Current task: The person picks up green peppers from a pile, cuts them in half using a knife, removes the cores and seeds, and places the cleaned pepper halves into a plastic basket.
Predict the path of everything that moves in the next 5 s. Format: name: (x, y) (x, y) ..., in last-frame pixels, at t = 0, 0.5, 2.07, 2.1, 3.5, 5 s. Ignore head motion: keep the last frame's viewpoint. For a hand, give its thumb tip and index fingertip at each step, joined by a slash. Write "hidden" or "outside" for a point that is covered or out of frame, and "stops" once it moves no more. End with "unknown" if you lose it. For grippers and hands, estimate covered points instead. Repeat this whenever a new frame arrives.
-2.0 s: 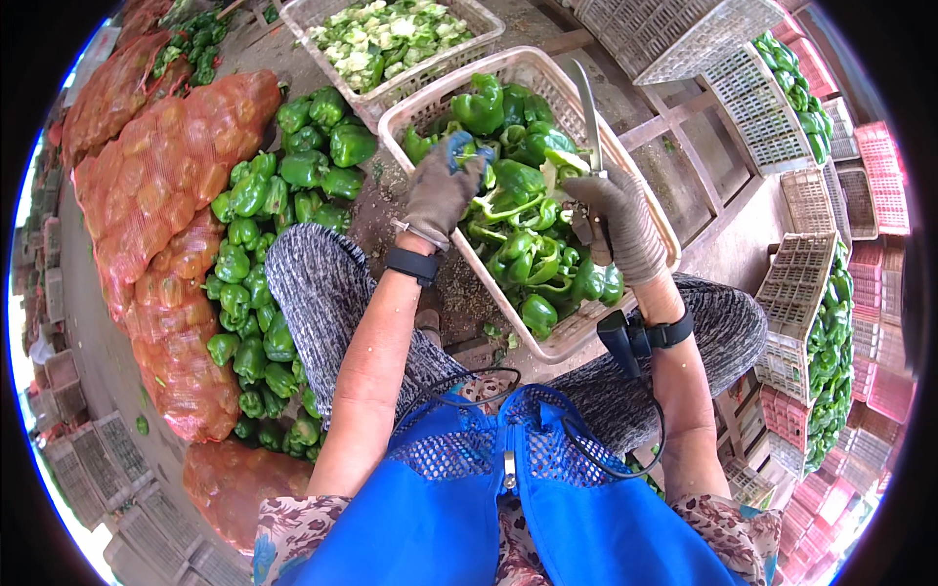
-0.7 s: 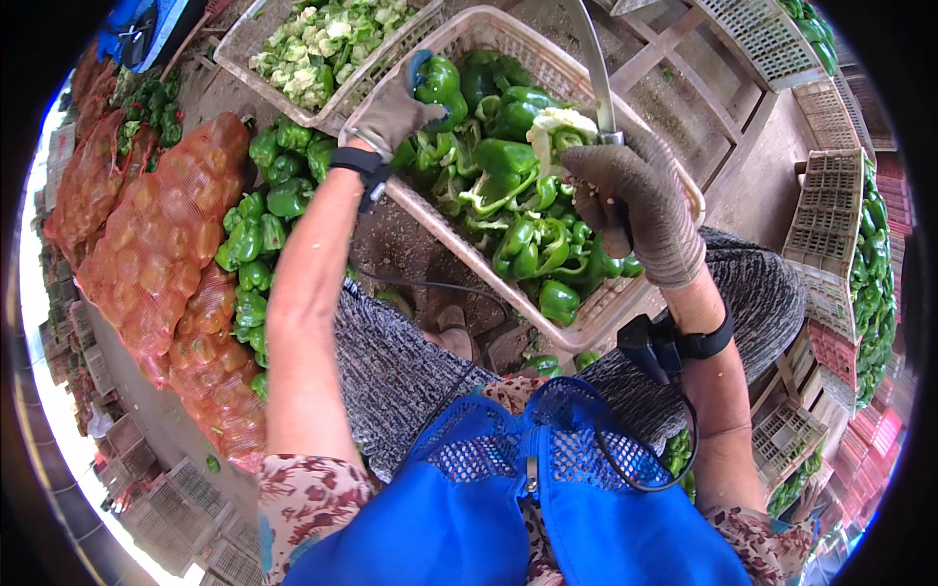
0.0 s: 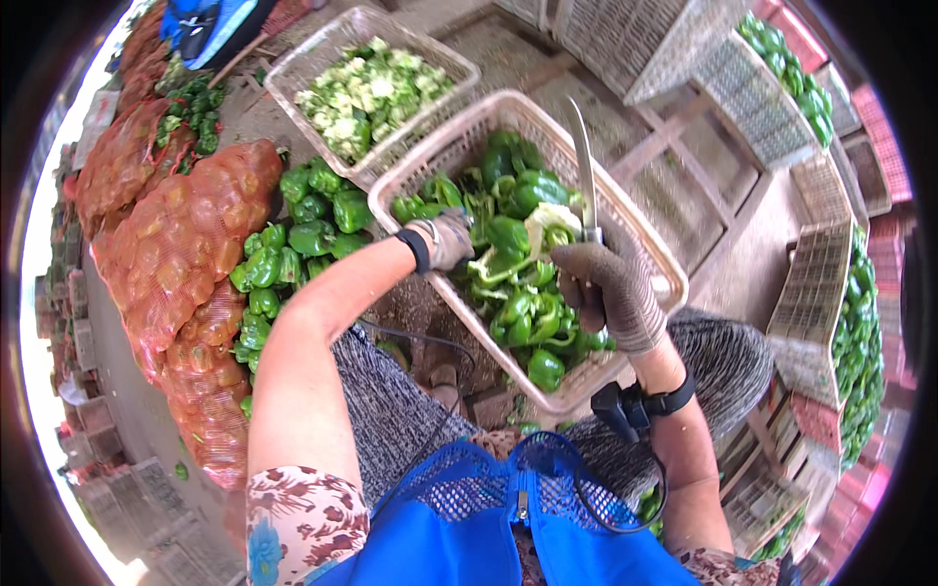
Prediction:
knife: (588, 198) (499, 141) (373, 345) (376, 339) (473, 282) (499, 285)
pale pepper core: (551, 227) (465, 141) hidden hidden hidden hidden
green bell pepper: hidden hidden (297, 411) (309, 412) (475, 276) (473, 303)
left hand: (447, 256)/(455, 258) (215, 291)/(211, 273) (308, 461)/(284, 366) (316, 467)/(295, 362) (419, 263)/(467, 252) (478, 317)/(457, 282)
right hand: (559, 247)/(554, 240) (477, 113)/(472, 123) (372, 368)/(373, 348) (381, 363)/(377, 350) (519, 321)/(523, 246) (491, 333)/(514, 304)

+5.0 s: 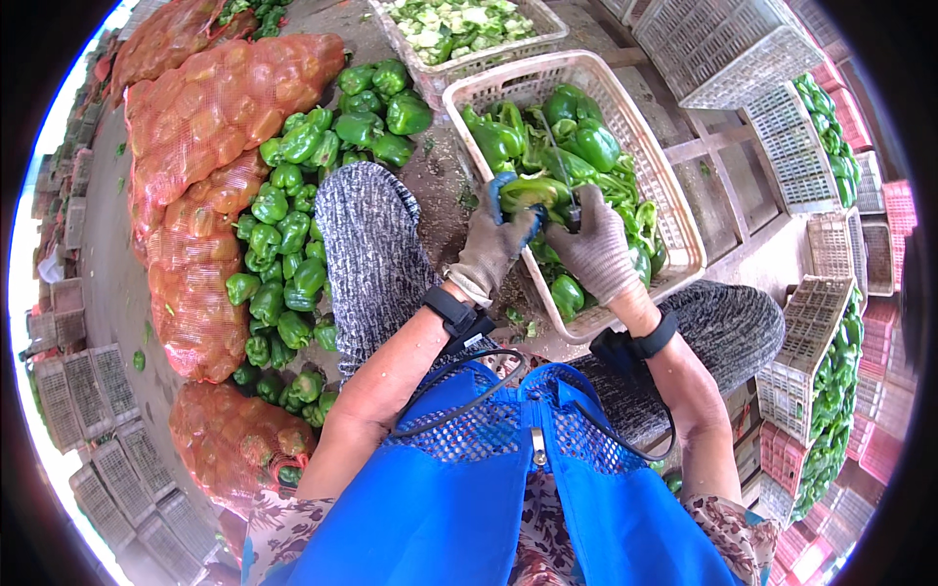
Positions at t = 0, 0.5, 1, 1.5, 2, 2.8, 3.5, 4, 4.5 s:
knife: (566, 183) (574, 185) (621, 167) (648, 148) (569, 174) (609, 163) (591, 188) (540, 141) (459, 153)
green bell pepper: (533, 196) (546, 197) (559, 198) (546, 206) (546, 202) hidden hidden hidden hidden
green bell pepper: hidden hidden hidden hidden hidden hidden (385, 407) (358, 364) (434, 196)
left hand: (533, 213)/(518, 179) (550, 204)/(538, 183) (541, 203)/(546, 183) (533, 223)/(533, 164) (537, 218)/(546, 189) (315, 52)/(314, 46) (385, 413)/(365, 406) (343, 368)/(354, 353) (399, 194)/(418, 142)
right hand: (546, 225)/(574, 206) (555, 228)/(578, 212) (601, 192)/(600, 196) (614, 165)/(624, 159) (570, 208)/(566, 212) (609, 166)/(609, 167) (599, 172)/(584, 182) (553, 150)/(523, 145) (471, 179)/(449, 187)

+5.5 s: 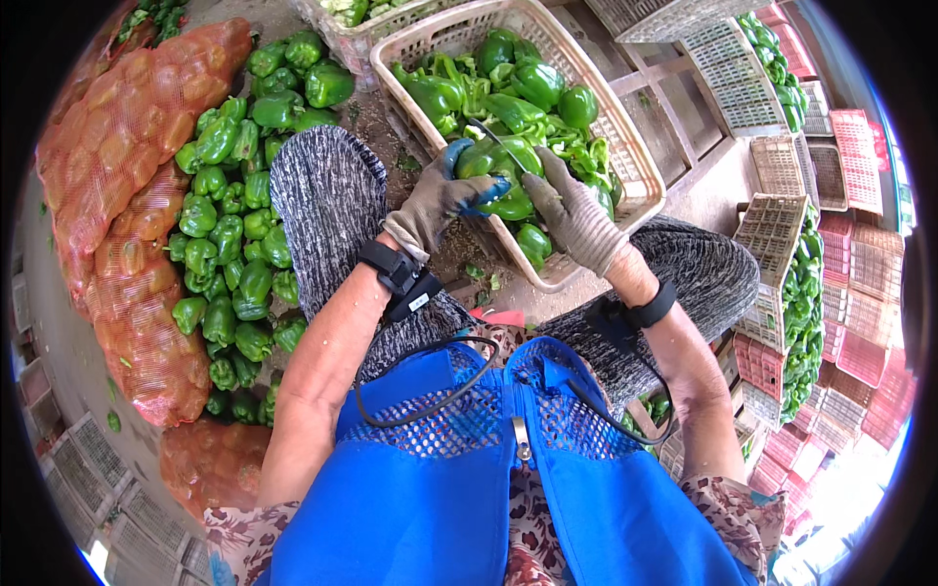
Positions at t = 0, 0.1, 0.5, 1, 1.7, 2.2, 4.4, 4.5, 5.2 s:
knife: (513, 158) (510, 160) (526, 188) (576, 155) (570, 141) (570, 147) hidden hidden (534, 86)
green bell pepper: (498, 176) (498, 180) (498, 193) (475, 201) (515, 155) (527, 178) (522, 112) (519, 110) (502, 117)
left hand: (493, 178)/(486, 146) (493, 182)/(488, 154) (490, 200)/(488, 164) (451, 198)/(471, 165) (509, 176)/(467, 135) (513, 181)/(494, 141) (532, 102)/(508, 87) (524, 98)/(501, 86) (511, 80)/(517, 74)
right hand: (530, 187)/(540, 154) (526, 188)/(535, 167) (526, 184)/(526, 204) (573, 159)/(562, 169) (534, 182)/(555, 164) (549, 194)/(542, 184) (538, 111)/(547, 128) (530, 110)/(541, 129) (526, 98)/(524, 108)

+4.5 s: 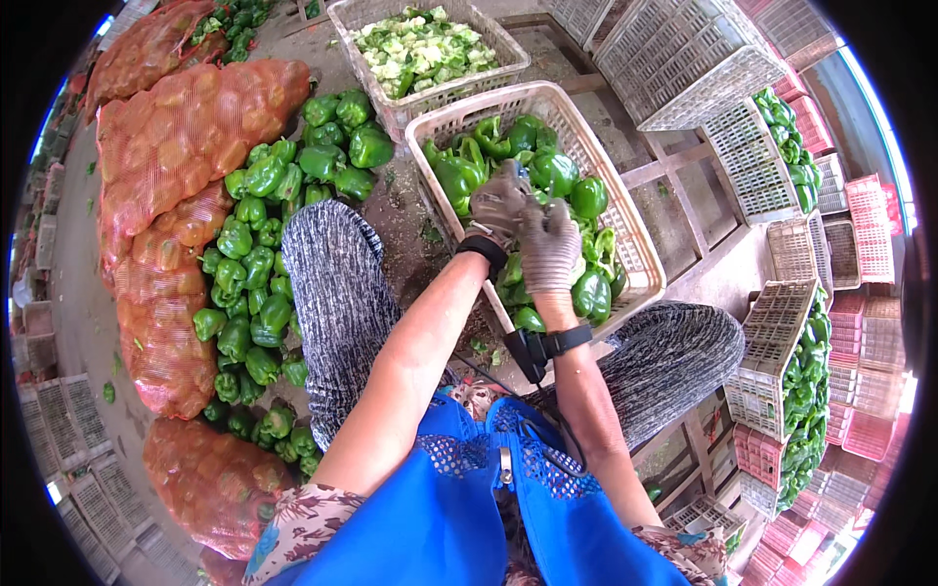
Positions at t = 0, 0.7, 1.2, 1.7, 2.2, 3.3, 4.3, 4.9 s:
knife: hidden (542, 177) (583, 179) (549, 228) (524, 226) (555, 272) (509, 272) (490, 264)
green bell pepper: (531, 198) (513, 203) (489, 107) hidden hidden hidden hidden hidden
green bell pepper: hidden hidden hidden (265, 426) (260, 425) (521, 368) (494, 264) (482, 264)
left hand: (537, 187)/(518, 173) (527, 168)/(535, 163) (491, 115)/(473, 93) (193, 248)/(198, 238) (295, 431)/(268, 421) (452, 366)/(506, 239) (513, 282)/(477, 206) (499, 282)/(474, 211)
right hand: (538, 199)/(547, 217) (534, 188)/(532, 197) (568, 184)/(559, 195) (563, 229)/(531, 233) (538, 208)/(509, 211) (534, 309)/(503, 299) (514, 320)/(551, 264) (514, 309)/(543, 238)

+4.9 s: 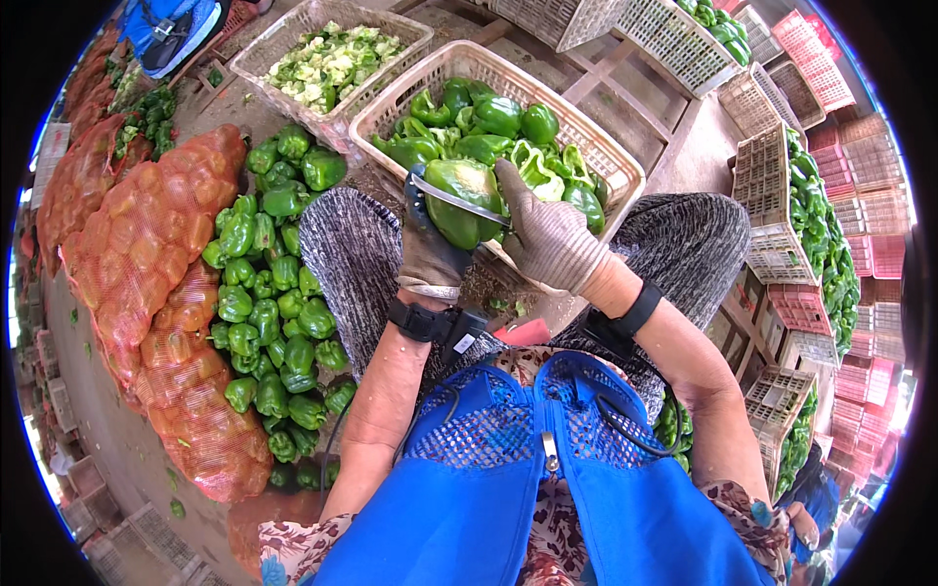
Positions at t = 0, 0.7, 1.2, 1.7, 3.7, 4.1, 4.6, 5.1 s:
knife: (472, 207) (473, 208) (467, 201) (499, 205) (485, 185) (484, 187) (576, 76) (557, 83)
green bell pepper: (463, 202) (485, 220) (480, 218) (475, 218) (498, 221) (476, 232) (450, 179) hidden
pepper core with seeds: hidden hidden hidden hidden hidden (484, 236) (543, 106) (514, 117)
left hand: (488, 223)/(437, 168) (443, 206)/(472, 179) (491, 235)/(451, 182) (463, 204)/(466, 180) (476, 205)/(477, 203) (446, 224)/(455, 217) (417, 177)/(433, 165) (427, 105)/(417, 94)
right hand: (511, 239)/(508, 164) (521, 228)/(518, 161) (514, 229)/(501, 170) (526, 236)/(509, 192) (507, 222)/(506, 227) (502, 223)/(505, 241) (569, 100)/(529, 111) (534, 118)/(522, 146)

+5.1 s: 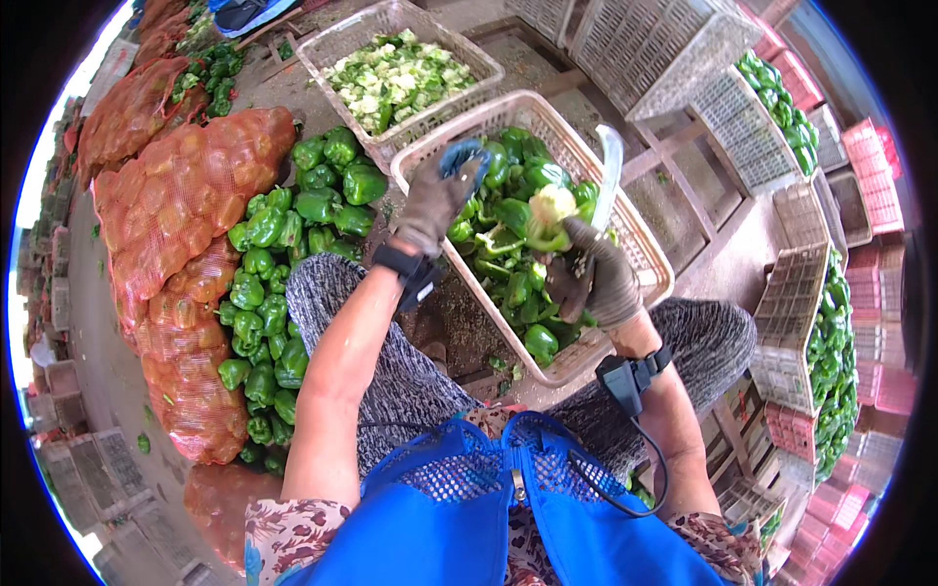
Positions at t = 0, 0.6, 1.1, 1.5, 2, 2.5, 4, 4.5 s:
knife: (607, 190) (435, 72) (460, 123) (482, 171) (486, 183) (493, 201) (563, 239) (569, 251)
green bell pepper: hidden hidden (347, 475) (347, 467) (273, 371) (429, 241) (518, 262) (521, 262)
left hand: (472, 167)/(465, 149) (227, 359)/(230, 347) (326, 476)/(331, 474) (364, 469)/(336, 471) (274, 398)/(277, 371) (419, 305)/(391, 208) (502, 295)/(507, 274) (509, 269)/(481, 248)
right hand: (570, 225)/(551, 248) (414, 82)/(437, 47) (462, 155)/(456, 169) (488, 171)/(469, 181) (386, 233)/(372, 240) (478, 243)/(473, 244) (572, 260)/(566, 266) (537, 283)/(557, 256)

